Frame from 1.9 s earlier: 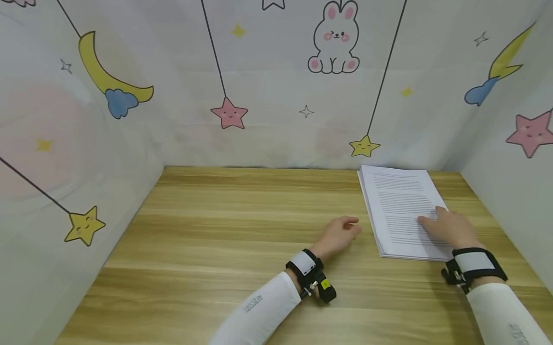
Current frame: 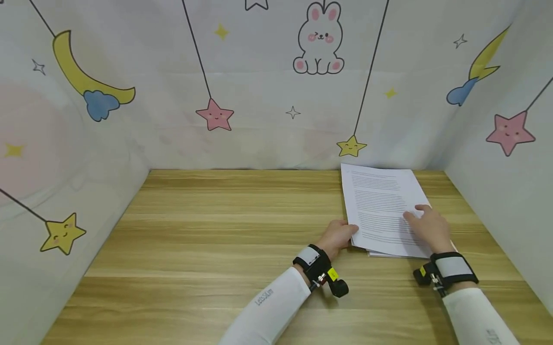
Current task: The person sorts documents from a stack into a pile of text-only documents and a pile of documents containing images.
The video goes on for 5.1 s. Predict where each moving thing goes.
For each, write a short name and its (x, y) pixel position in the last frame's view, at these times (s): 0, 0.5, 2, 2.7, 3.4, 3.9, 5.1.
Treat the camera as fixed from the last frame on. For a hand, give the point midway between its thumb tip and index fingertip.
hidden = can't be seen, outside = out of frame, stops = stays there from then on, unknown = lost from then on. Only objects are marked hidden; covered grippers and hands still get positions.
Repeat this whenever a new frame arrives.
full-page text sheet: (385, 208) (378, 207) (372, 208) (374, 209) (378, 209) (373, 212) (348, 218)
left hand: (353, 226) (347, 221) (332, 210) (336, 213) (343, 215) (334, 210) (305, 213)
right hand: (405, 210) (397, 213) (397, 210) (395, 213) (394, 215) (395, 216) (381, 216)

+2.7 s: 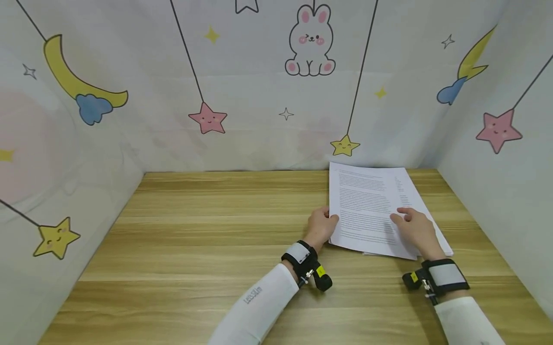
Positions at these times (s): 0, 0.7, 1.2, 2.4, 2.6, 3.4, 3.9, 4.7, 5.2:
full-page text sheet: (367, 208) (372, 208) (366, 211) (342, 217) (336, 218) (345, 219) (353, 218) (370, 216) (384, 215)
left hand: (331, 213) (337, 214) (329, 209) (299, 213) (294, 214) (301, 213) (310, 213) (327, 213) (339, 212)
right hand: (388, 212) (387, 214) (389, 214) (375, 215) (373, 217) (368, 214) (389, 202) (404, 201) (413, 214)

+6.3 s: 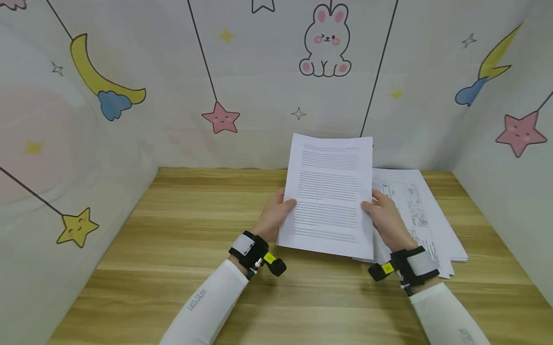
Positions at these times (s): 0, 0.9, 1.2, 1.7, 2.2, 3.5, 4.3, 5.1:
full-page text sheet: (328, 196) (231, 199) (218, 205) (212, 209) stops
technical drawing sheet: (408, 220) (408, 220) (408, 220) (408, 220) (408, 220) (408, 220) (388, 216) (323, 194)
left hand: (291, 194) (196, 199) (187, 206) (178, 209) (182, 199) (320, 209) (353, 222) (289, 205)
right hand: (357, 192) (259, 207) (245, 211) (238, 221) (252, 212) (408, 206) (415, 206) (351, 193)

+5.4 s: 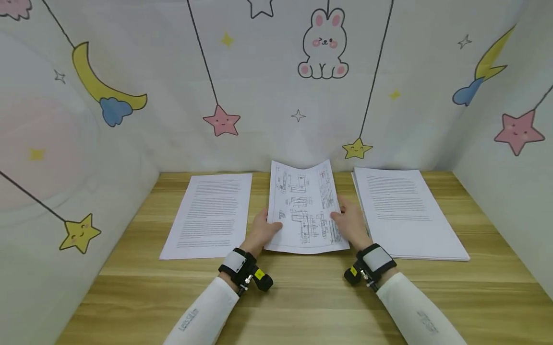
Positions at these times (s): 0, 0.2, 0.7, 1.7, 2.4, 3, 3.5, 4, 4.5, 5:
partly filled text sheet: (405, 211) (405, 211) (405, 211) (405, 211) (403, 211) (398, 208) (392, 208) (388, 203) (391, 210) (395, 213)
left hand: (275, 215) (273, 219) (264, 219) (359, 222) (361, 220) (361, 220) (355, 221) (344, 217) (355, 223) (351, 217)
right hand: (331, 201) (327, 205) (339, 208) (426, 218) (423, 220) (418, 220) (421, 210) (416, 210) (422, 212) (428, 217)

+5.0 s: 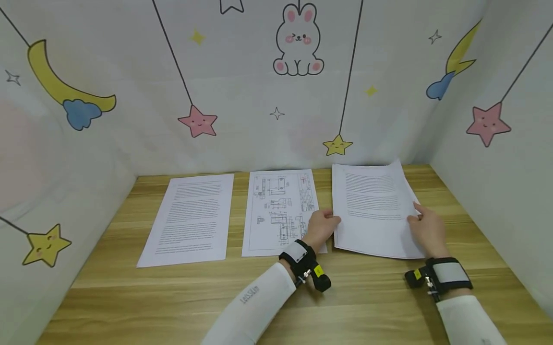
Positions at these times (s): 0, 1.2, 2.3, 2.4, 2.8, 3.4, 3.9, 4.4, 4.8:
partly filled text sheet: (373, 209) (372, 208) (368, 208) (366, 207) (362, 199) (314, 171) (245, 177) (202, 193) (188, 208)
left hand: (332, 214) (333, 207) (336, 212) (337, 213) (331, 208) (277, 192) (207, 198) (165, 216) (150, 227)
right hand: (406, 210) (395, 208) (379, 213) (376, 212) (377, 205) (342, 191) (275, 196) (236, 210) (222, 217)

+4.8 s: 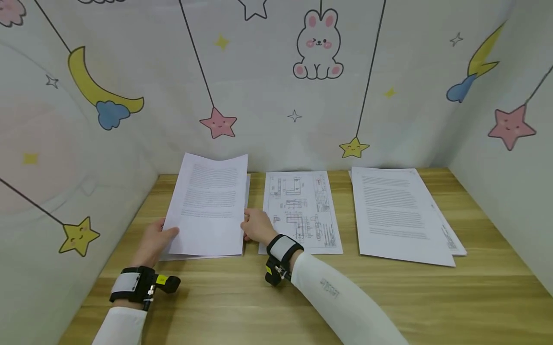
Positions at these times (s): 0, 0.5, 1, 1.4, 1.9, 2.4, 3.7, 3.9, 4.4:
full-page text sheet: (397, 214) (397, 214) (397, 214) (397, 214) (397, 214) (397, 211) (343, 178) (323, 171) (252, 172)
left hand: (172, 223) (166, 227) (213, 200) (269, 202) (332, 214) (354, 217) (301, 195) (280, 191) (214, 194)
right hand: (240, 215) (237, 219) (284, 199) (347, 192) (402, 203) (418, 210) (369, 191) (345, 189) (278, 196)

